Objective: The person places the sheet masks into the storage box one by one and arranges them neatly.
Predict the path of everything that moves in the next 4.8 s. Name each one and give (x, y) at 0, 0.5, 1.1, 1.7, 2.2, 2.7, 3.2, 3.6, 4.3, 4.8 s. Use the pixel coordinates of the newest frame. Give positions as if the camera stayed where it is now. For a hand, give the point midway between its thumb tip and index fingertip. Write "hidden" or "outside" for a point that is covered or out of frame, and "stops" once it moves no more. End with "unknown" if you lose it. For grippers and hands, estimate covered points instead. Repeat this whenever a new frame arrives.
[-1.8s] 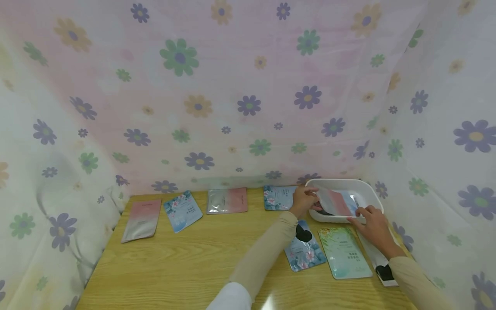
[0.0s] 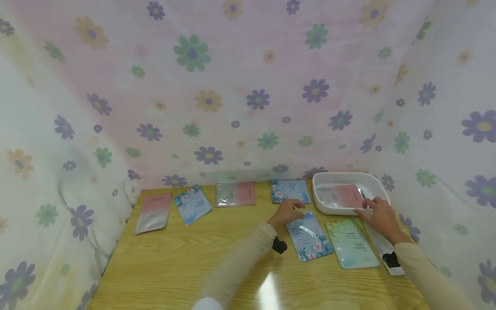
blue floral sheet mask packet: (309, 237) (314, 239) (309, 245) (299, 243) (290, 244) (284, 233) (290, 219) (298, 203) (315, 183) (329, 183)
left hand: (310, 213) (307, 227) (302, 232) (290, 234) (279, 239) (271, 232) (277, 218) (286, 203) (303, 181) (318, 180)

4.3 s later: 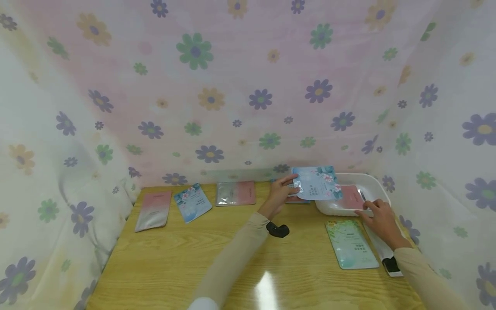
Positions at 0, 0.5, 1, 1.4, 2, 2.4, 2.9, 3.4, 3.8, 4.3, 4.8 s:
blue floral sheet mask packet: (316, 183) (330, 183) (335, 189) (340, 191) (347, 193) stops
left hand: (304, 182) (319, 181) (327, 186) (332, 189) (336, 196) (338, 201) (335, 202) (334, 217) (334, 223) (339, 232) (332, 235)

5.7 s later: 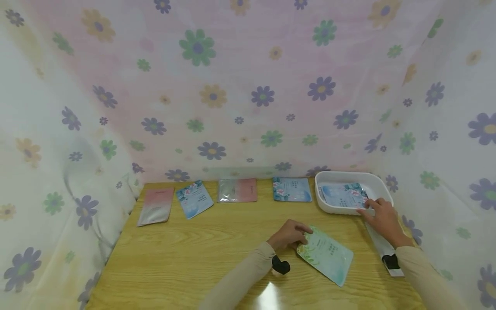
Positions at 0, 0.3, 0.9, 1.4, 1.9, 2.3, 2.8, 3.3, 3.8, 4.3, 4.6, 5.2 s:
green sheet mask packet: (325, 255) (322, 254) (318, 241) (314, 229) (320, 219) (326, 197) (335, 186) (338, 188) (339, 191) (345, 194) stops
left hand: (316, 239) (313, 237) (308, 228) (303, 216) (308, 205) (311, 188) (321, 180) (327, 183) (330, 186) (335, 188) (336, 192) (367, 243)

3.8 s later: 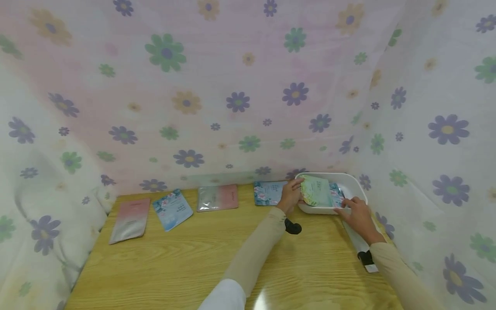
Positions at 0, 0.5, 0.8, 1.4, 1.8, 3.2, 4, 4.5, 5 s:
green sheet mask packet: (317, 192) (324, 194) (331, 202) stops
silver-white sheet mask packet: (358, 243) (358, 243) (358, 243) (358, 243) (358, 243) (335, 249) (324, 252) (316, 249) (311, 244)
left hand: (308, 188) (313, 189) (315, 194) (345, 242) (371, 271) (321, 249) (311, 238) (301, 239) (296, 231)

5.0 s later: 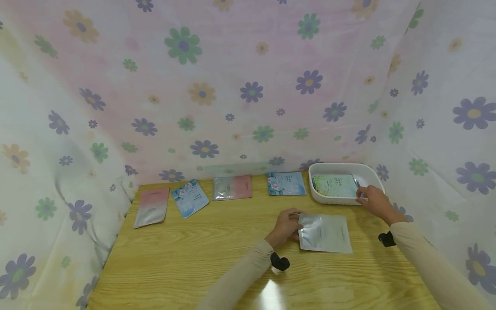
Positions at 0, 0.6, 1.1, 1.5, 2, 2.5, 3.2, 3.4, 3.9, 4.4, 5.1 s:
silver-white sheet mask packet: (325, 233) (322, 211) (320, 192) (326, 184) (329, 180) (332, 183) (336, 186) stops
left hand: (310, 221) (302, 201) (301, 185) (309, 176) (316, 171) (321, 171) (323, 176) (327, 178) (322, 180) (302, 178) (280, 182)

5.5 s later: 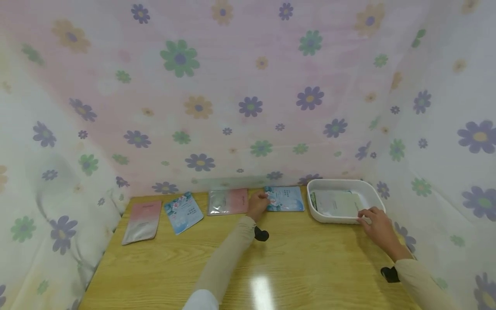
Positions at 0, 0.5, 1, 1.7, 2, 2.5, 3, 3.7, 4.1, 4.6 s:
blue floral sheet mask packet: (284, 199) (285, 199) (285, 203) (274, 207) (270, 210) (269, 213) (275, 210) (297, 202) (309, 193) (329, 187)
left hand: (274, 199) (274, 200) (275, 200) (265, 204) (261, 205) (258, 205) (266, 201) (282, 193) (295, 188) (311, 184)

